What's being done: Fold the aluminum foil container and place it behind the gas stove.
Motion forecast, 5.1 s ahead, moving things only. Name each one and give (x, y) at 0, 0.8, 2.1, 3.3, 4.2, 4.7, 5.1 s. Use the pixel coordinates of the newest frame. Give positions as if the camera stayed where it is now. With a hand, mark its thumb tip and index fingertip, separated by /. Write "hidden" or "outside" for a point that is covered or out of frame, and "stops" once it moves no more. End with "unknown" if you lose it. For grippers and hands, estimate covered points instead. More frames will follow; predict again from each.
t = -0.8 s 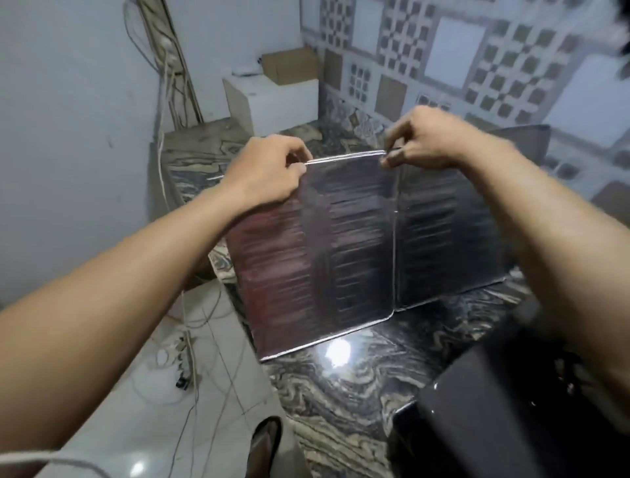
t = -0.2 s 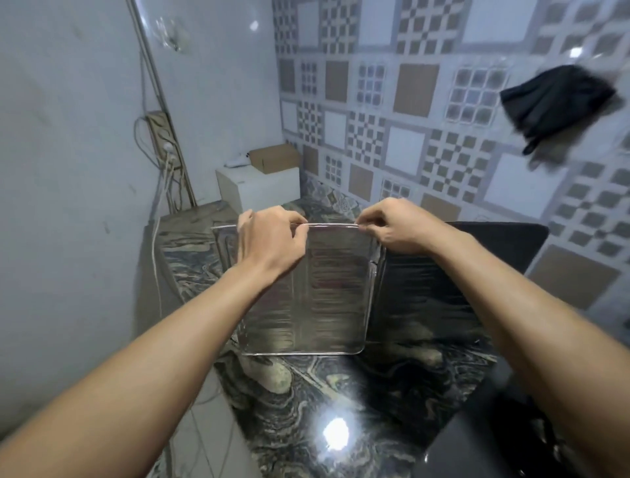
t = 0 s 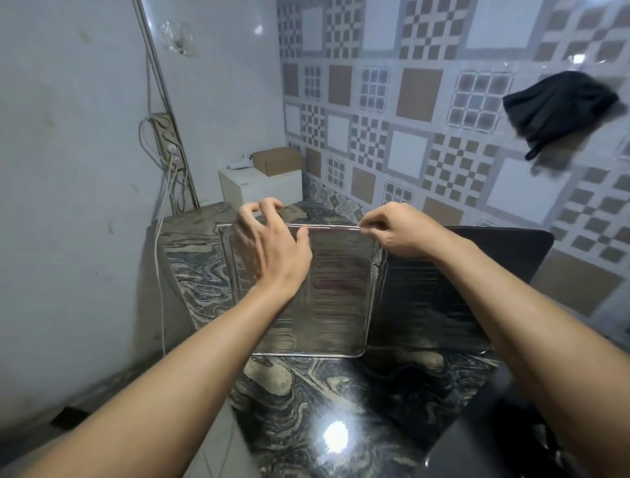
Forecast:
folding aluminum foil splash guard: (349, 291) (353, 280) (409, 243) (550, 270) outside outside outside
left hand: (303, 228)/(278, 210) (293, 235)/(239, 207) (346, 212)/(380, 181) (454, 240)/(483, 199) (568, 276)/(611, 233) (564, 300)/(576, 278) (544, 283)/(544, 277)
right hand: (365, 228)/(355, 229) (370, 230)/(340, 209) (455, 210)/(426, 182) (612, 244)/(597, 203) outside outside (562, 269)/(574, 223)

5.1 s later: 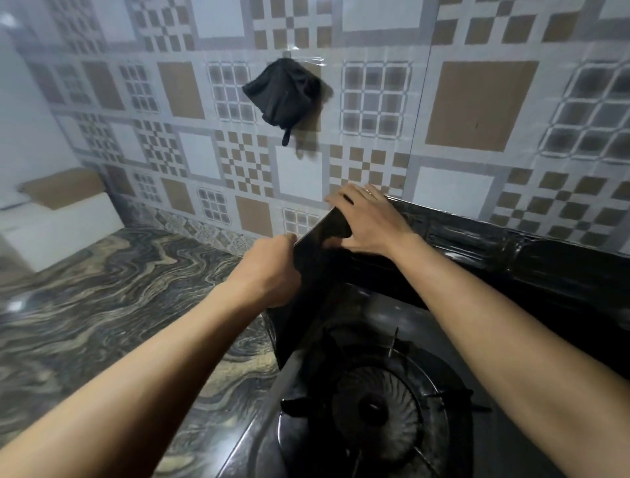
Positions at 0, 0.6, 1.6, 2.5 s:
folding aluminum foil splash guard: (404, 268) (402, 260) (410, 259) (414, 254)
left hand: (295, 265)/(298, 258) (318, 249)/(326, 212) (334, 235)/(344, 185) (487, 226)/(407, 206)
right hand: (326, 241)/(329, 197) (381, 213)/(361, 191) (442, 251)/(427, 229) (502, 272)/(557, 223)

